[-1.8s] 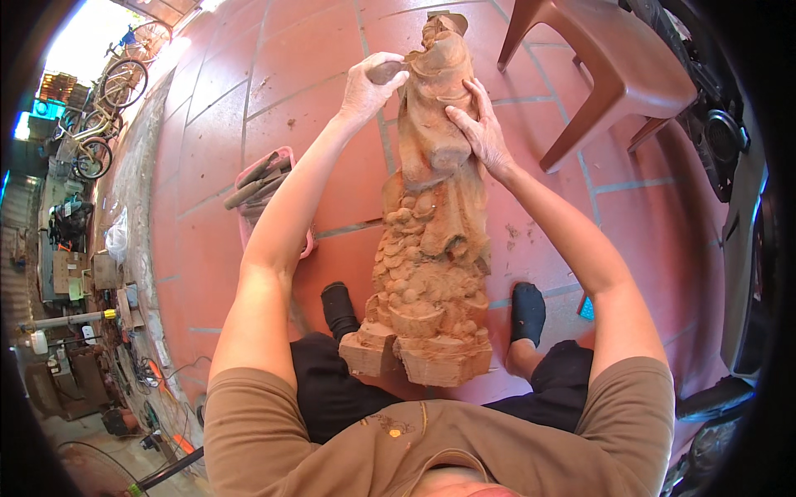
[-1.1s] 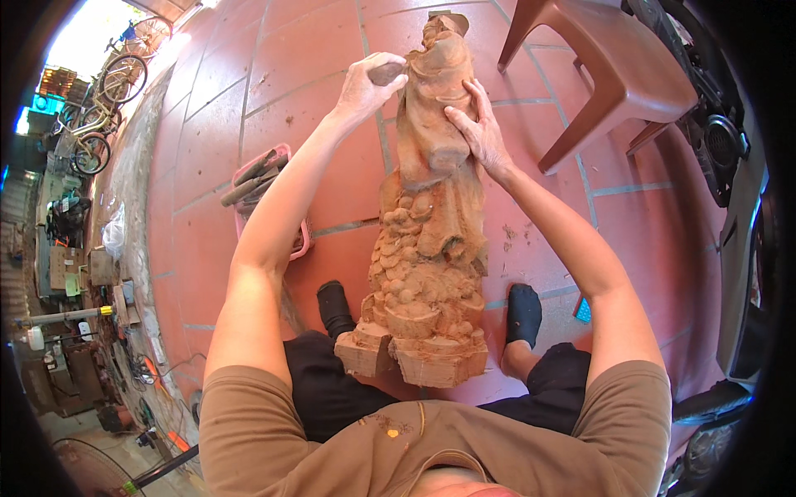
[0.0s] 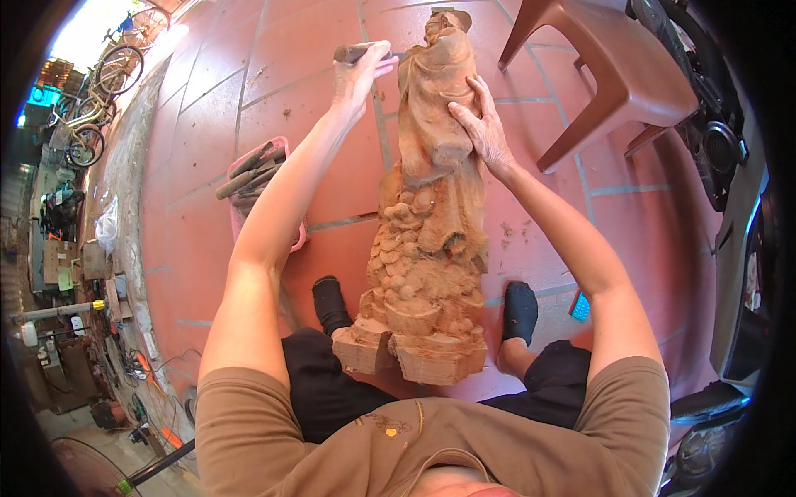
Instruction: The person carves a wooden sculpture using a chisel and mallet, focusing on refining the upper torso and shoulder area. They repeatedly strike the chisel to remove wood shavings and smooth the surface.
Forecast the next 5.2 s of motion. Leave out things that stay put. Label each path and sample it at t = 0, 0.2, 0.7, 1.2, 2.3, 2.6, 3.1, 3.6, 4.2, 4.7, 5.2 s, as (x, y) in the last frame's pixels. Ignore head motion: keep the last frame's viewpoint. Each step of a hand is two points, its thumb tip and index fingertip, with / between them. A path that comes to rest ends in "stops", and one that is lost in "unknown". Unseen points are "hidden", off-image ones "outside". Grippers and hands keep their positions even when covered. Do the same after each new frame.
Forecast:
wood-handled carving chisel: (364, 53) (365, 56) (373, 52) (372, 67) (372, 67) (362, 64) (378, 71) (379, 78) (377, 80) (388, 88) (393, 86)
left hand: (386, 44)/(385, 44) (383, 39)/(381, 43) (393, 38)/(390, 41) (389, 53)/(389, 56) (391, 53)/(389, 54) (382, 50)/(384, 51) (395, 59)/(397, 59) (402, 65)/(401, 64) (402, 74)/(402, 69) (417, 90)/(417, 79) (420, 88)/(420, 74)

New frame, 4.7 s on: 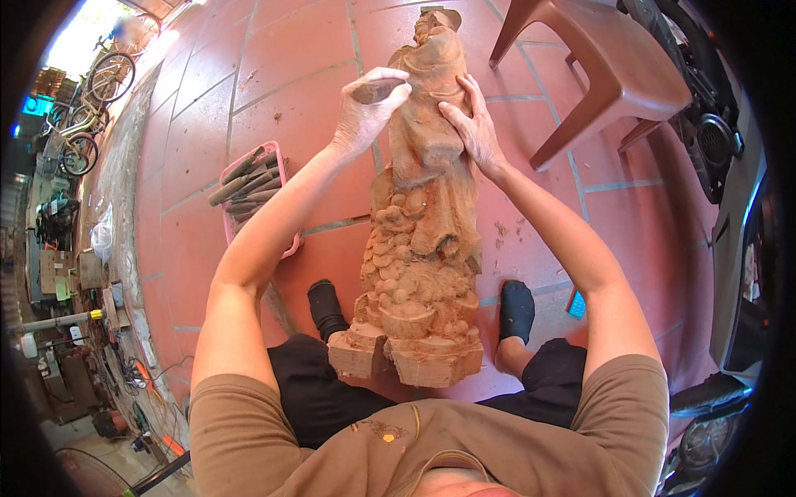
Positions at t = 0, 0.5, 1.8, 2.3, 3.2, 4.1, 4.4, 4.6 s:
wood-handled carving chisel: (377, 89) (382, 87) (387, 102) (392, 89) (366, 85) (401, 60) (388, 51) (368, 74)
left hand: (407, 90)/(406, 79) (409, 88)/(409, 74) (413, 97)/(413, 85) (419, 95)/(418, 82) (395, 77)/(394, 73) (427, 71)/(423, 70) (418, 65)/(411, 67) (392, 84)/(382, 87)

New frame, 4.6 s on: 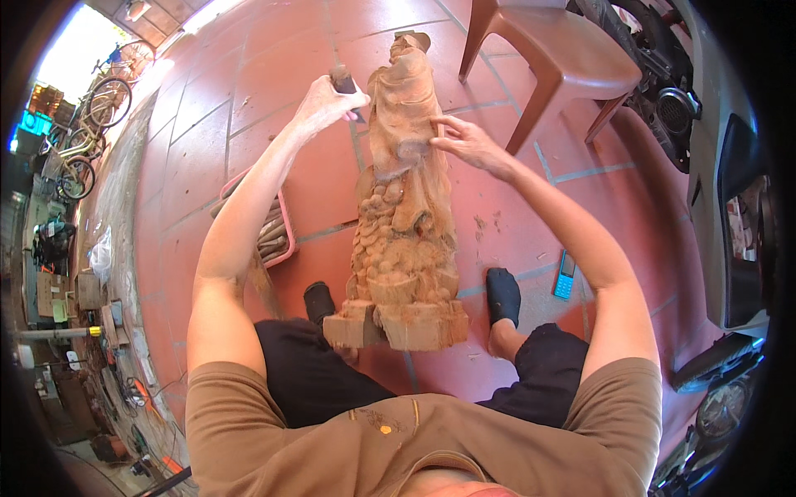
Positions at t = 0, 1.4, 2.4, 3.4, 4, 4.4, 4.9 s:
wood-handled carving chisel: (346, 89) (354, 93) (337, 108) (345, 102) (329, 96) (338, 98) (331, 96)
left hand: (365, 96)/(357, 99) (379, 94)/(381, 90) (366, 100)/(364, 98) (369, 102)/(371, 102) (352, 89)/(353, 87) (364, 98)/(364, 94) (357, 93)/(358, 92)
right hand: (430, 138)/(433, 120) (417, 116)/(429, 97) unknown

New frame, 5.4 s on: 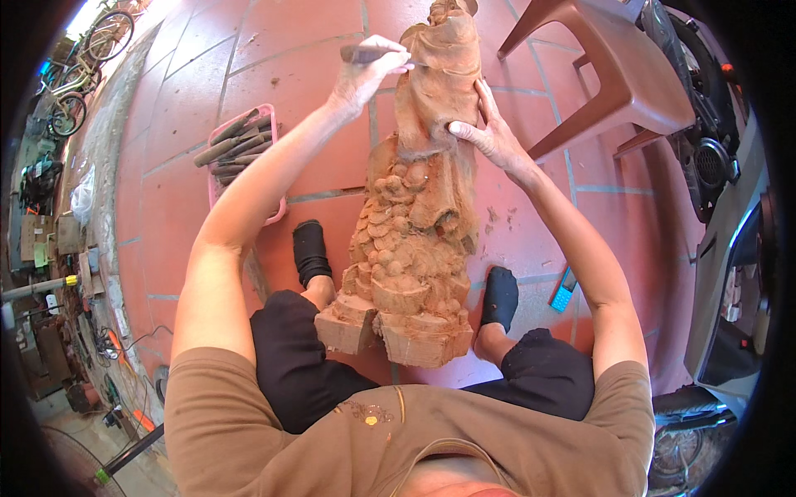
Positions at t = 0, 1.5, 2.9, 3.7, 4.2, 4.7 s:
wood-handled carving chisel: (372, 56) (369, 41) (405, 68) (427, 98) (427, 103) (460, 109)
left hand: (404, 57)/(405, 57) (394, 56)/(399, 50) (441, 80)/(436, 74) (452, 103)/(449, 87) (454, 102)/(449, 91) (480, 135)/(465, 88)

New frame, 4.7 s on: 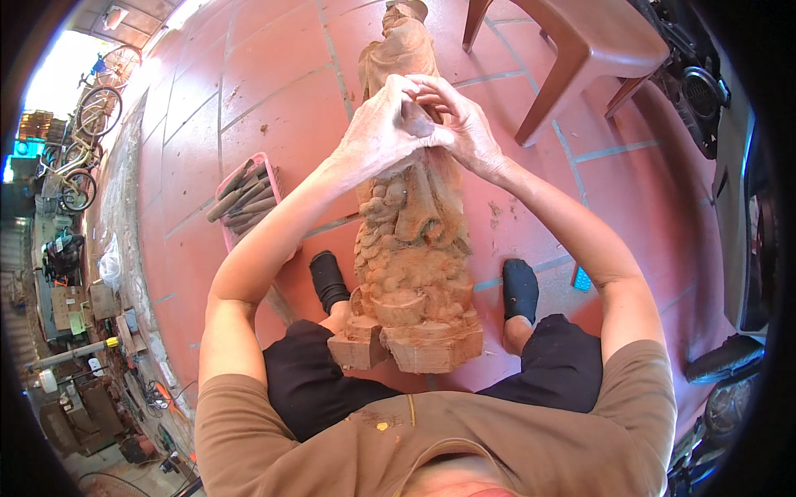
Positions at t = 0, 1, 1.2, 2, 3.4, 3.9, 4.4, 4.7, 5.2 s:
wood-handled carving chisel: (417, 117) (457, 105) (459, 105) (493, 81) (480, 91) (481, 93) (488, 88) (476, 104) (478, 101)
left hand: (442, 136)/(417, 95) (403, 160)/(400, 124) stops
right hand: (413, 125)/(412, 80) (434, 103)/(440, 89) (434, 107)/(439, 93) (465, 75)/(468, 72) (463, 78)/(460, 78) (463, 80)/(463, 80) (466, 76)/(467, 73) (448, 96)/(449, 89) (450, 97)/(450, 89)

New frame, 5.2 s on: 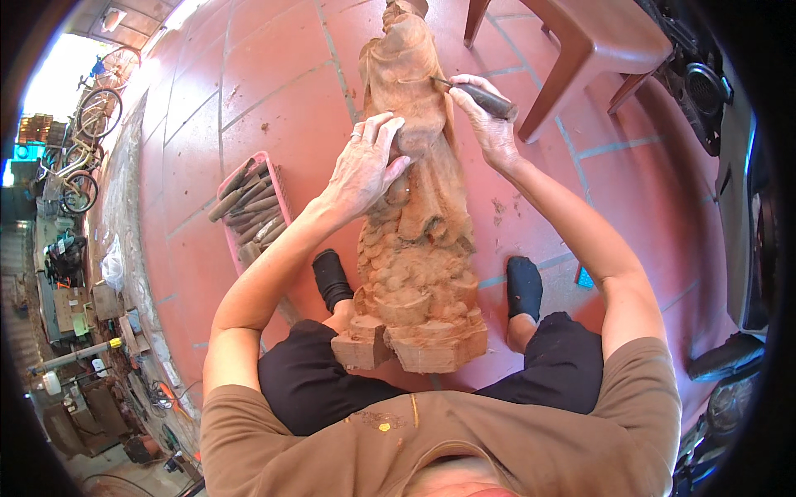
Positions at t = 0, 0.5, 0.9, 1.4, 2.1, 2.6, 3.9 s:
wood-handled carving chisel: (483, 97) (476, 101) (473, 107) (465, 107) (463, 109) (452, 107) (365, 102)
right hand: (454, 94)/(453, 86) (448, 97)/(448, 86) (448, 106)/(446, 94) (443, 109)/(440, 97) (436, 105)/(432, 94) (430, 106)/(426, 96) (435, 97)/(445, 84)

